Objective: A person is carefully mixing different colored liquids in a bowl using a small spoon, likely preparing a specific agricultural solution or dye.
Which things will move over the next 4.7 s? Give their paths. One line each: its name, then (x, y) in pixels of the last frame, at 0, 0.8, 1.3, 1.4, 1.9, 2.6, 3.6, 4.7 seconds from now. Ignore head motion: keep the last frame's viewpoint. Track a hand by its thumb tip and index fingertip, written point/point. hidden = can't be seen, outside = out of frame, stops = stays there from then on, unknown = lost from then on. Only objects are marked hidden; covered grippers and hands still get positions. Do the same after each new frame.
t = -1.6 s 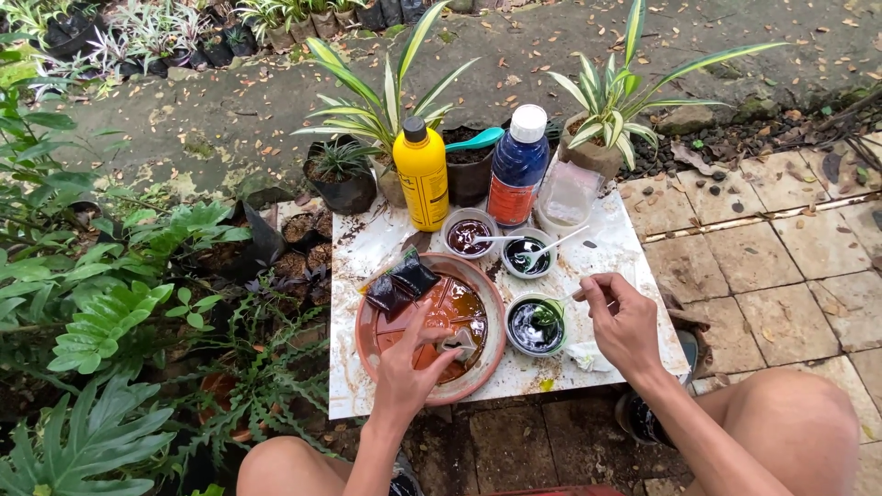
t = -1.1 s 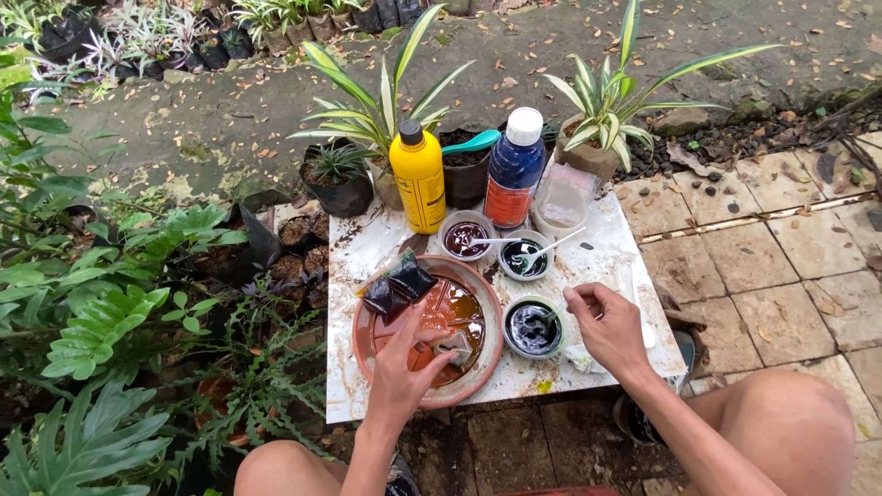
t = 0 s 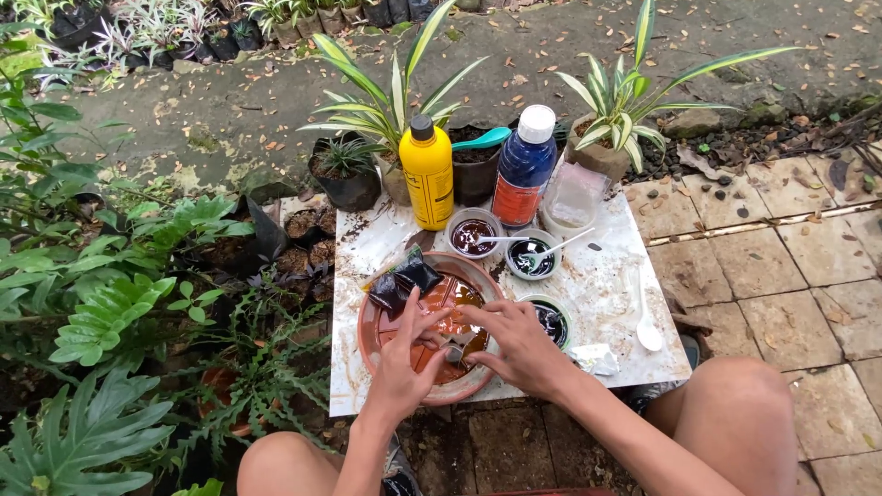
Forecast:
left hand: (452, 352)/(412, 284) (447, 354)/(417, 291) (453, 360)/(410, 289) (458, 366)/(418, 289) (457, 365)/(444, 298) (457, 361)/(447, 315) (459, 366)/(452, 318) (450, 360)/(417, 308)
right hand: (469, 360)/(459, 310) (469, 347)/(457, 312) (467, 344)/(456, 310) (468, 345)/(454, 311) (461, 354)/(444, 321) (460, 353)/(443, 326) (458, 367)/(446, 342) (463, 363)/(455, 351)

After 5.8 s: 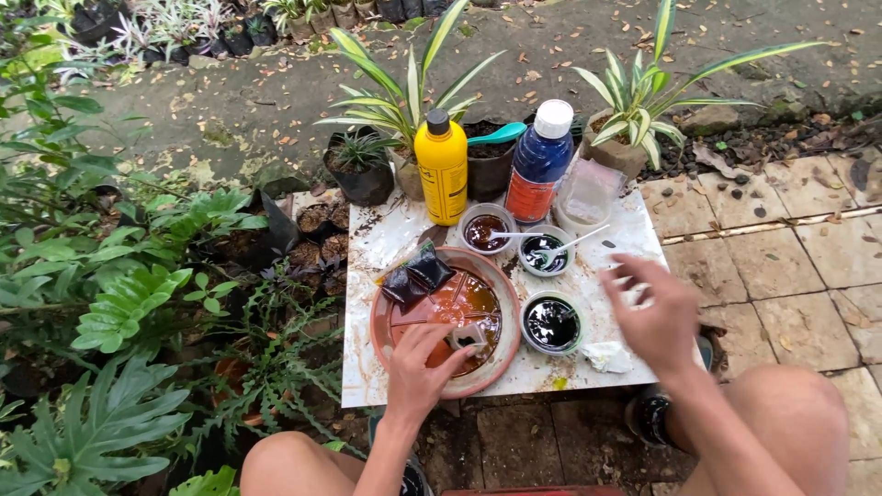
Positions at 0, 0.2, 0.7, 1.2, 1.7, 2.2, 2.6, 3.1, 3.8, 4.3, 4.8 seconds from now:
small clear plastic pouch: (467, 338) (465, 333) (475, 322) (481, 321) (483, 325) (484, 326) (484, 326) (482, 329) (491, 330) (481, 332) (481, 328)
clear plastic spoon: hidden hidden (578, 315) (575, 311) (583, 305) (591, 303) (587, 302) (591, 303) (565, 299) (511, 315) (515, 309)
left hand: (471, 351)/(457, 327) (469, 348)/(455, 323) (477, 337)/(464, 310) (482, 336)/(469, 309) (484, 341)/(471, 315) stops
right hand: (598, 281)/(603, 264) (643, 277)/(642, 283) (594, 307)/(595, 302) (583, 300)/(582, 301) (601, 292)/(601, 291) (613, 287)/(611, 286) (605, 287)/(604, 289) (616, 286)/(613, 288) (589, 280)/(586, 281) (528, 313)/(524, 302) (546, 312)/(541, 302)

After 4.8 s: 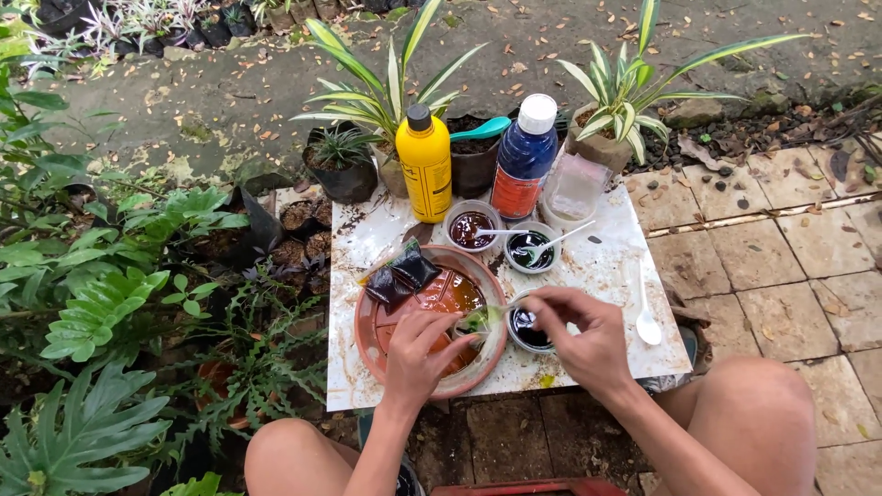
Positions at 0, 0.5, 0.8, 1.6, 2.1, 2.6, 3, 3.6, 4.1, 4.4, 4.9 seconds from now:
clear plastic spoon: (500, 309) (578, 288) (582, 296) (578, 308) (576, 312) (574, 313) (582, 308) (540, 307) (502, 334) (511, 322) (576, 301)
right hand: (532, 311)/(526, 301) (607, 278)/(608, 275) (603, 290)/(601, 285) (601, 301)/(598, 299) (600, 302)/(597, 302) (598, 302)/(596, 303) (610, 305)/(604, 303) (573, 301)/(569, 298) (522, 342)/(512, 330) (540, 330)/(534, 315) (614, 295)/(612, 293)

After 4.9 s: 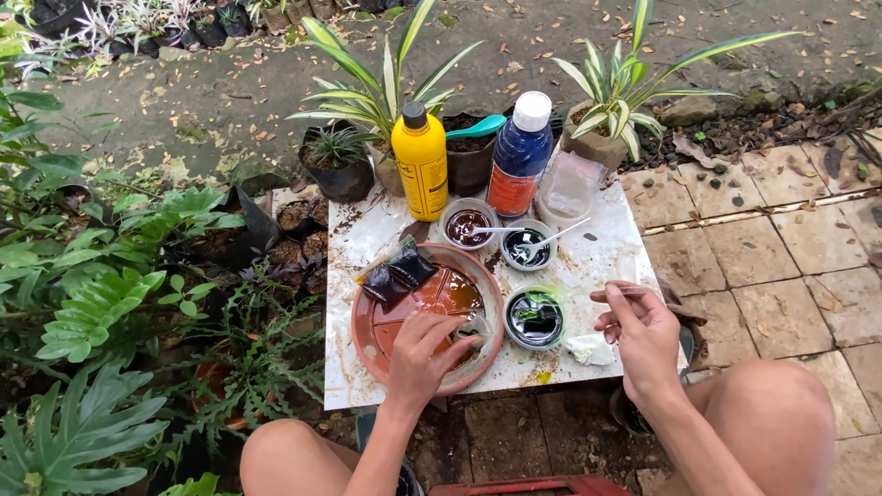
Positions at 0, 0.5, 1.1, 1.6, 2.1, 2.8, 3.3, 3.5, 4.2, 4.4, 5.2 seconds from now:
clear plastic spoon: (571, 296) (575, 306) (573, 306) (570, 309) (568, 300) (521, 306) (498, 324) (505, 316) (563, 295) (567, 305) (569, 306)
right hand: (609, 290)/(606, 288) (608, 294)/(605, 291) (597, 297)/(593, 298) (595, 297)/(591, 297) (594, 296)/(590, 295) (549, 293)/(544, 290) (519, 334)/(508, 321) (526, 321)/(518, 308) (593, 287)/(588, 284) (593, 295)/(589, 294) (594, 297)/(589, 299)

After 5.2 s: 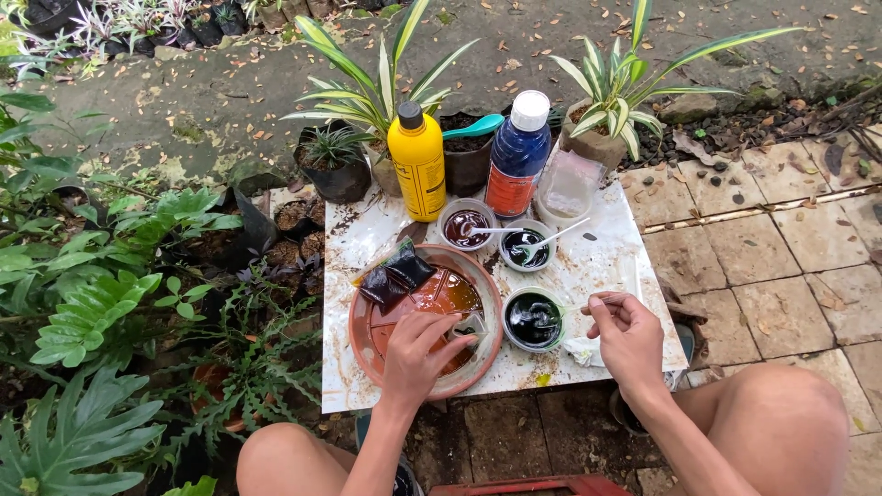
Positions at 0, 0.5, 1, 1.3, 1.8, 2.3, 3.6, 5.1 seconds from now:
clear plastic spoon: (568, 309) (564, 304) (541, 302) (529, 302) (515, 313) (501, 324) (558, 310) (523, 307)
left hand: (472, 342)/(459, 318) (472, 342)/(460, 317) (472, 342)/(460, 318) (472, 343)/(460, 318) (473, 340)/(462, 321) (472, 344)/(460, 318) (465, 331)/(455, 316) (477, 346)/(452, 301)
right hand: (593, 300)/(588, 301) (593, 295)/(589, 295) (570, 295)/(567, 293) (560, 295)/(555, 293) (543, 303)/(537, 298) (523, 331)/(515, 318) (576, 304)/(574, 298) (554, 298)/(547, 294)

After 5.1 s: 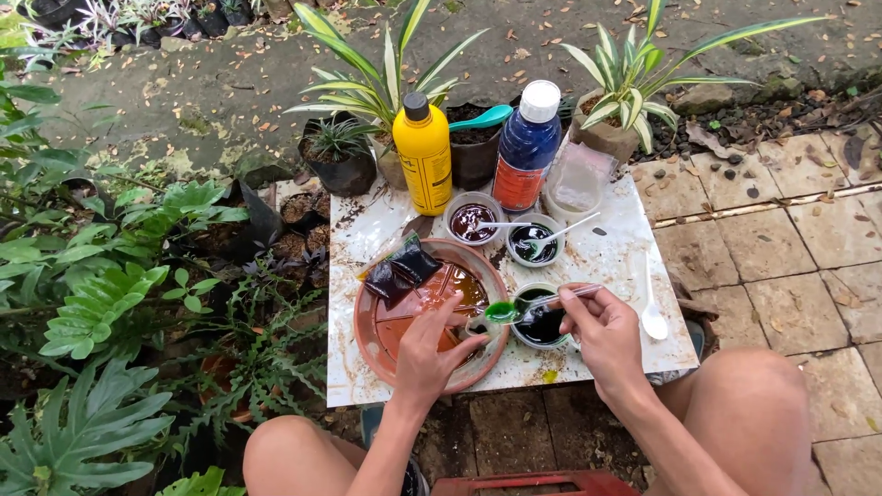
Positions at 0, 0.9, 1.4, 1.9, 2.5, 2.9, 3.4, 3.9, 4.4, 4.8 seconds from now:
clear plastic spoon: (532, 303) (520, 309) (564, 296) (561, 298) (562, 297) (565, 293) (566, 294) (570, 303) stops
left hand: (484, 342)/(459, 297) (482, 340)/(453, 294) (479, 338)/(451, 293) (479, 336)/(451, 292) (477, 336)/(450, 292) (475, 333)/(447, 290) stops
right hand: (563, 295)/(557, 291) (550, 314)/(543, 301) (597, 290)/(593, 287) (588, 290)/(583, 288) (587, 290)/(582, 288) (590, 289)/(585, 286) (592, 289)/(587, 287) (595, 290)/(589, 288) (595, 292)/(590, 292) (600, 293)/(594, 294)

